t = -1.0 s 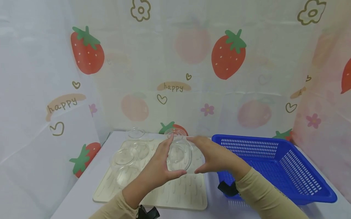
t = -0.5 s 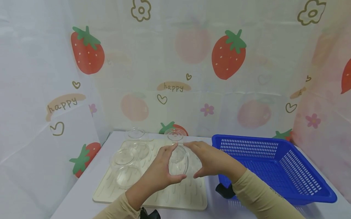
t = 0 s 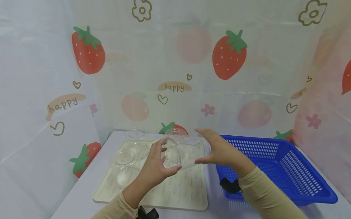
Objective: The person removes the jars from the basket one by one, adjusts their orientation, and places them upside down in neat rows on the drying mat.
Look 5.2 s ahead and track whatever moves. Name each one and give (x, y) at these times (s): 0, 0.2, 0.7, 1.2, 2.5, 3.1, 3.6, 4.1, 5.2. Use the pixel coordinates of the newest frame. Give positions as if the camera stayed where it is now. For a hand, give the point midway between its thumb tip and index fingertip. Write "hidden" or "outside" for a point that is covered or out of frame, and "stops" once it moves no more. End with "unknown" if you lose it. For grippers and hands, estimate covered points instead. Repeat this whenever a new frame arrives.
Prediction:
clear glass jar: (185, 151) (185, 147) (183, 138) (185, 140) (187, 141) (181, 151) (178, 161) (177, 170) (176, 169)
left hand: (173, 149) (170, 145) (167, 143) (169, 146) (171, 152) (164, 178) (162, 188) stops
right hand: (191, 143) (194, 136) (198, 133) (193, 135) (193, 132) (186, 142) (180, 152) (178, 159) (184, 149)

